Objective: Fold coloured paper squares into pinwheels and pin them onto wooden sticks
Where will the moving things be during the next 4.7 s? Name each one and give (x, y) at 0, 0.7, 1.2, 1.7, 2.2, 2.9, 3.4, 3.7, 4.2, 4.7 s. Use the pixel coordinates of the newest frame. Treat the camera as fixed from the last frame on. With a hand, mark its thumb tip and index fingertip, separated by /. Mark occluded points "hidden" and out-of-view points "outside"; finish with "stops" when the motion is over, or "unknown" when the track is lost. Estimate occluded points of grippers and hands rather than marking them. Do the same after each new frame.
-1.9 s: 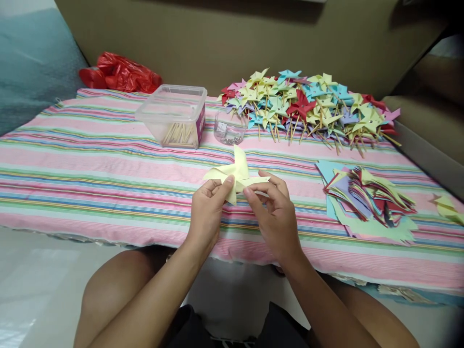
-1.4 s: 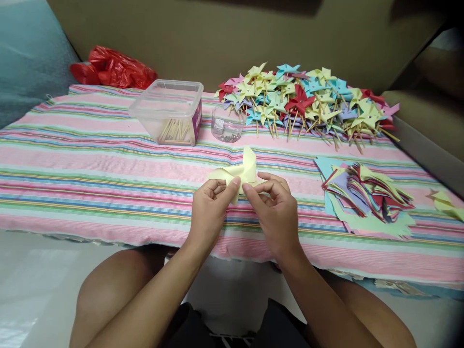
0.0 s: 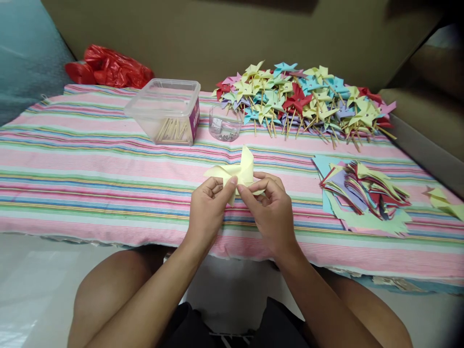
yellow paper pinwheel: (240, 173) (212, 178) (142, 164) (147, 175) (146, 176) (141, 170) (187, 173) (206, 169) (218, 170) (232, 182)
small metal pin: hidden hidden hidden hidden hidden (229, 118) (276, 180) (270, 183) (258, 190) (242, 199)
left hand: (240, 177)/(230, 196) (210, 174)/(209, 193) (135, 164)/(154, 174) (134, 170)/(157, 182) (132, 172)/(156, 185) (133, 170)/(151, 180) (183, 169)/(191, 176) (207, 167)/(207, 174) (222, 169)/(219, 178) (231, 185)/(217, 203)
right hand: (242, 188)/(247, 194) (240, 190)/(244, 179) (227, 126)/(229, 128) (217, 133)/(220, 133) (213, 137)/(216, 135) (228, 121)/(233, 119) (286, 174)/(286, 169) (276, 200)/(273, 179) (272, 192)/(272, 178) (252, 200)/(247, 201)

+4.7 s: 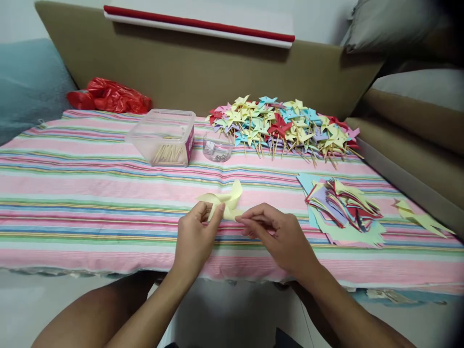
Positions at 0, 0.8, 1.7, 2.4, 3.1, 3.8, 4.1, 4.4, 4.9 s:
yellow paper pinwheel: (227, 204) (234, 208) (235, 208) (237, 208) (237, 206) (241, 207) (243, 208) (244, 208) (247, 212)
left hand: (226, 207)/(214, 224) (236, 211)/(225, 229) (236, 212)/(222, 230) (236, 215)/(233, 226) (240, 218)/(240, 214) (240, 217)/(239, 214) (239, 217)/(239, 214) (241, 218)/(241, 214) (242, 220)/(241, 215)
right hand: (245, 221)/(241, 221) (244, 219)/(240, 221) (242, 218)/(239, 221) (243, 217)/(241, 220) (244, 216)/(243, 218) (244, 216)/(255, 211) (246, 215)/(262, 192) (244, 217)/(248, 198) (247, 218)/(246, 216)

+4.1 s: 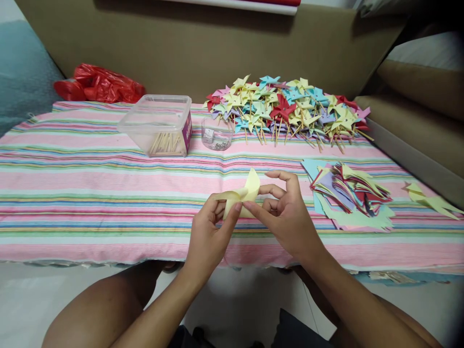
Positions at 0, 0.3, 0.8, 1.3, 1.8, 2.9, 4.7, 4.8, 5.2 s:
yellow paper pinwheel: (244, 195) (246, 195) (250, 200) (248, 202) (246, 207) (245, 206) (292, 110) stops
left hand: (241, 205)/(240, 202) (243, 206)/(242, 202) (244, 208)/(243, 203) (242, 207)/(241, 204) (235, 212)/(240, 205) (240, 207)/(240, 212) (175, 136)/(171, 134) (176, 133)/(171, 131) (173, 80)/(173, 91)
right hand: (248, 202)/(265, 178) (247, 204)/(249, 185) (249, 205)/(248, 204) (248, 205)/(251, 207) (249, 206)/(260, 214) (247, 211)/(250, 207) (287, 117)/(294, 143) (287, 116)/(295, 141) (288, 111)/(297, 132)

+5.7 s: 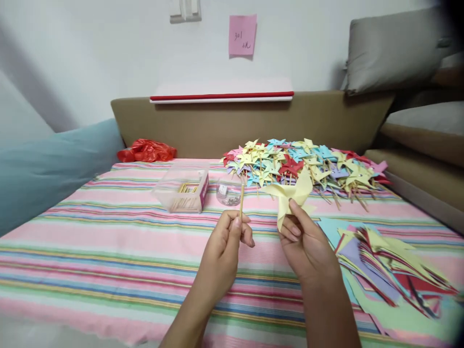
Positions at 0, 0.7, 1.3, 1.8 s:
yellow paper pinwheel: (291, 196) (273, 235) (274, 237) (266, 207)
wooden stick: (241, 203) (263, 218) (264, 224) (253, 223)
left hand: (240, 216)/(250, 225) (249, 229)/(257, 225) (243, 237)/(256, 229) (251, 229)/(257, 236)
right hand: (287, 200)/(296, 212) (274, 229)/(277, 228) (273, 228)/(275, 230) (264, 209)/(262, 209)

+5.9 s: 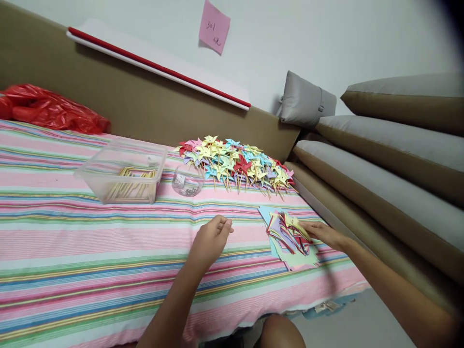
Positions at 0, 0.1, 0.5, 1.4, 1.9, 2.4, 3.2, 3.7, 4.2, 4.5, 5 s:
yellow paper square with slits: (294, 222) (294, 222) (290, 222) (297, 219) (327, 205) (224, 216) (222, 199) (230, 201) (231, 203) (231, 205) (242, 219)
left hand: (233, 221)/(231, 230) (233, 221)/(231, 229) (233, 222)/(231, 230) (233, 222)/(231, 230) (234, 221)/(232, 229) (224, 208)/(227, 209) (222, 206)/(225, 202) (234, 210)/(234, 215) (235, 210)/(235, 214) (234, 211)/(231, 209) (241, 220)/(235, 201)
right hand: (300, 223)/(295, 230) (299, 222)/(296, 230) (292, 225)/(289, 223) (299, 219)/(299, 216) (328, 202)/(327, 195) (228, 204)/(230, 185) (234, 214)/(231, 213) (236, 213)/(235, 214) (236, 214)/(234, 217) (246, 207)/(252, 201) (242, 216)/(234, 213)

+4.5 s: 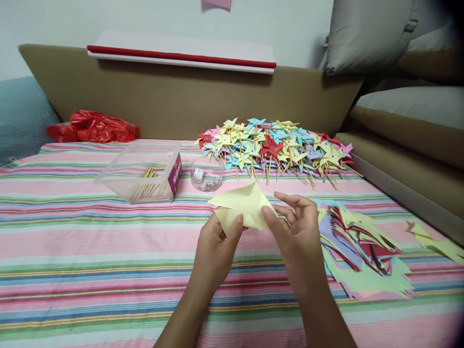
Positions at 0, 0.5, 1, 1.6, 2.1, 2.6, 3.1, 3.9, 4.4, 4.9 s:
yellow paper square with slits: (244, 206) (260, 225) (263, 215) (262, 214) (260, 211) (259, 209) (260, 207) (247, 206) (229, 202) (237, 201)
left hand: (248, 215)/(246, 209) (258, 229)/(251, 198) (262, 230)/(261, 232) (259, 233)/(252, 222) (253, 221)/(256, 222) (255, 225)/(256, 210) (258, 225)/(258, 215) (249, 214)/(246, 219) (229, 205)/(228, 207) (238, 211)/(237, 214)
right hand: (265, 209)/(278, 198) (260, 222)/(252, 215) (265, 213)/(257, 205) (264, 211)/(255, 206) (264, 209)/(254, 204) (263, 209)/(252, 200) (262, 208)/(256, 201) (253, 210)/(248, 205) (249, 229)/(244, 215) (249, 218)/(249, 220)

